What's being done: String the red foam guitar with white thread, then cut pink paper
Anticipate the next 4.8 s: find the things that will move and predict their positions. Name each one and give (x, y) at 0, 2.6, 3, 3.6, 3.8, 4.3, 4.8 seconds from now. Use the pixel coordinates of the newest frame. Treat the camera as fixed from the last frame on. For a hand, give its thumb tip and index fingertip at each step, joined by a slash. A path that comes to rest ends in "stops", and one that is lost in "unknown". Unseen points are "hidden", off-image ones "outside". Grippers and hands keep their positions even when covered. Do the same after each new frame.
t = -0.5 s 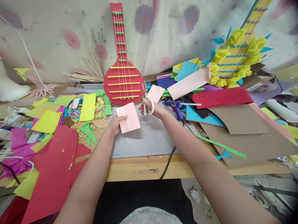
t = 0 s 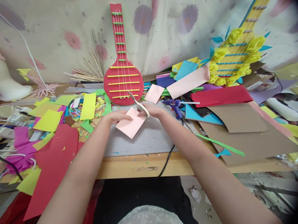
white-handled scissors: (140, 106) (145, 121) (145, 121) (146, 117) (146, 116) stops
folded pink paper square: (131, 123) hidden (118, 109) (123, 108) (123, 108) (123, 108) (129, 110)
right hand: (138, 116)/(139, 111) (148, 110)/(141, 130) (148, 110)/(141, 129) (149, 107)/(139, 123) (149, 106)/(141, 122) (147, 109)/(144, 121) (149, 105)/(143, 121)

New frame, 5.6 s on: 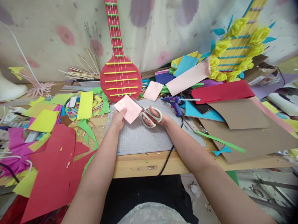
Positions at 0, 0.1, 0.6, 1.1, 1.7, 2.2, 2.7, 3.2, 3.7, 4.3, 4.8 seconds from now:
white-handled scissors: (147, 114) (147, 113) (149, 113) (149, 113) (150, 113) (149, 112) (150, 110) (149, 108) (153, 109) (162, 112) (162, 112)
folded pink paper square: (129, 109) (129, 108) (132, 110) (132, 110) (132, 110) (131, 110) (134, 111) (133, 111) (126, 108) (135, 114) (137, 114)
left hand: (127, 108)/(126, 105) (127, 108)/(125, 105) (130, 109)/(130, 107) (130, 109)/(129, 106) (130, 109)/(130, 106) (130, 109)/(129, 107) (133, 110)/(133, 108) (132, 110)/(131, 107) (124, 107)/(123, 104) (135, 113)/(135, 110) (138, 114)/(137, 110)
right hand: (148, 104)/(144, 119) (150, 104)/(144, 120) (151, 102)/(144, 119) (147, 104)/(145, 116) (150, 102)/(144, 119) (153, 101)/(144, 118) (151, 100)/(145, 117) (148, 101)/(145, 112) (155, 112)/(159, 111) (139, 114)/(143, 110) (141, 114)/(145, 111)

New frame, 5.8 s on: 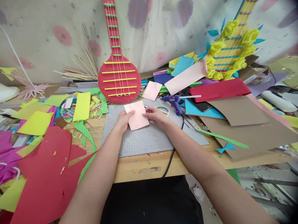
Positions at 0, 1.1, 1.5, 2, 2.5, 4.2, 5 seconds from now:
white-handled scissors: (162, 110) (162, 110) (162, 110) (162, 110) (162, 110) hidden (156, 100)
folded pink paper square: (137, 116) (122, 114) (120, 115) (119, 114) (118, 112) hidden (143, 112)
folded pink paper square: (152, 91) (152, 91) (151, 91) (145, 86) (140, 108) (131, 114) (138, 109)
left hand: (136, 111)/(135, 110) (124, 112)/(122, 110) (119, 114)/(117, 113) (119, 113)/(117, 112) (117, 111)/(116, 109) (132, 112)/(132, 110) (121, 103)/(130, 104)
right hand: (142, 116)/(145, 113) (153, 102)/(157, 95) (152, 96)/(159, 88) (154, 92)/(151, 91) (146, 113)/(145, 107) unknown

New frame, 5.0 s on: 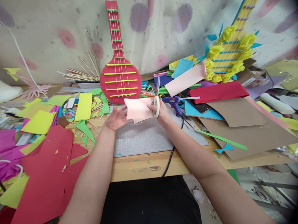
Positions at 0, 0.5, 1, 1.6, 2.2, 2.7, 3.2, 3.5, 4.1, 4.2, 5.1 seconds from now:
white-handled scissors: (157, 101) (160, 105) (155, 107) (159, 109) (156, 113) (157, 111) (156, 109) (156, 109) (159, 110) (159, 110) (154, 109)
folded pink paper square: (139, 109) (141, 104) (136, 106) (123, 103) (128, 108) (128, 109) (128, 109) (128, 109) (129, 109) (128, 108) (132, 109)
left hand: (123, 103)/(131, 104) (142, 108)/(140, 102) (135, 106)/(135, 103) (121, 103)/(121, 97) (126, 107)/(128, 102) (127, 107)/(127, 102) (127, 108)/(127, 103) (127, 108)/(127, 103) (127, 108)/(127, 103) (127, 108)/(127, 103) (131, 108)/(132, 104)
right hand: (147, 106)/(154, 103) (150, 105)/(157, 106) (145, 106)/(153, 108) (152, 110)/(157, 115) (149, 110)/(153, 119) (148, 109)/(154, 117) (150, 110)/(156, 115) (150, 110)/(156, 114) (152, 110)/(158, 117) (152, 110)/(158, 118) (146, 109)/(152, 116)

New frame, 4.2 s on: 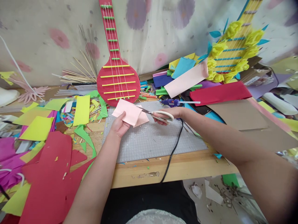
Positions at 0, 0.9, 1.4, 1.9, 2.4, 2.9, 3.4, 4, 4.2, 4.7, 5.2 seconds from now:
white-handled scissors: (158, 115) (149, 115) (151, 114) (151, 113) (154, 114) (150, 114) (148, 112) (148, 113) (148, 113) (151, 113) (149, 112)
folded pink paper square: (127, 112) (131, 113) (131, 114) (130, 113) (131, 114) (132, 114) stops
left hand: (126, 112)/(126, 106) (129, 112)/(130, 107) (129, 113)/(131, 108) (130, 112)/(131, 107) (130, 113)/(131, 108) (131, 113)/(133, 108) stops
right hand: (151, 116)/(157, 123) (145, 114)/(151, 121) (146, 113)/(153, 119) (146, 114)/(153, 118) (149, 114)/(156, 121) (143, 109)/(150, 120) (141, 110)/(148, 118) (140, 113)/(148, 118) (140, 113)/(148, 118) (142, 110)/(149, 120) (140, 109)/(147, 117)

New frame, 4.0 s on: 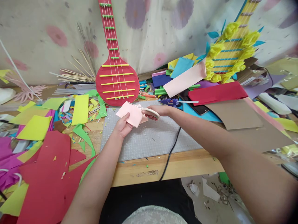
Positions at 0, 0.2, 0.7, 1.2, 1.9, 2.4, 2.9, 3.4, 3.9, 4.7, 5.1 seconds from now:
white-handled scissors: (147, 111) (147, 112) (149, 112) (147, 111) (146, 109) (158, 112) (158, 118) stops
folded pink paper square: (144, 119) (144, 119) (144, 119) (144, 119) (144, 119) (144, 119) (144, 119) (144, 119) (144, 119) (118, 115) (105, 114)
folded pink paper square: (130, 114) (130, 114) (131, 114) (132, 114) (131, 114) (118, 109) (130, 107) (139, 111) (154, 101) stops
left hand: (130, 113)/(131, 108) (130, 113)/(131, 108) (131, 113)/(133, 108) (132, 113)/(132, 108) (130, 112)/(131, 107) (117, 108)/(117, 103) (129, 106)/(133, 103) (138, 109)/(140, 105) (130, 112)/(128, 108) unknown
right hand: (139, 112)/(147, 117) (139, 112)/(147, 117) (141, 110)/(148, 119) (139, 109)/(146, 117) (138, 109)/(146, 114) (157, 115)/(162, 114) (148, 110)/(151, 105) (142, 112)/(146, 111) (154, 105)/(158, 105) (154, 105)/(158, 105) (154, 104)/(156, 103)

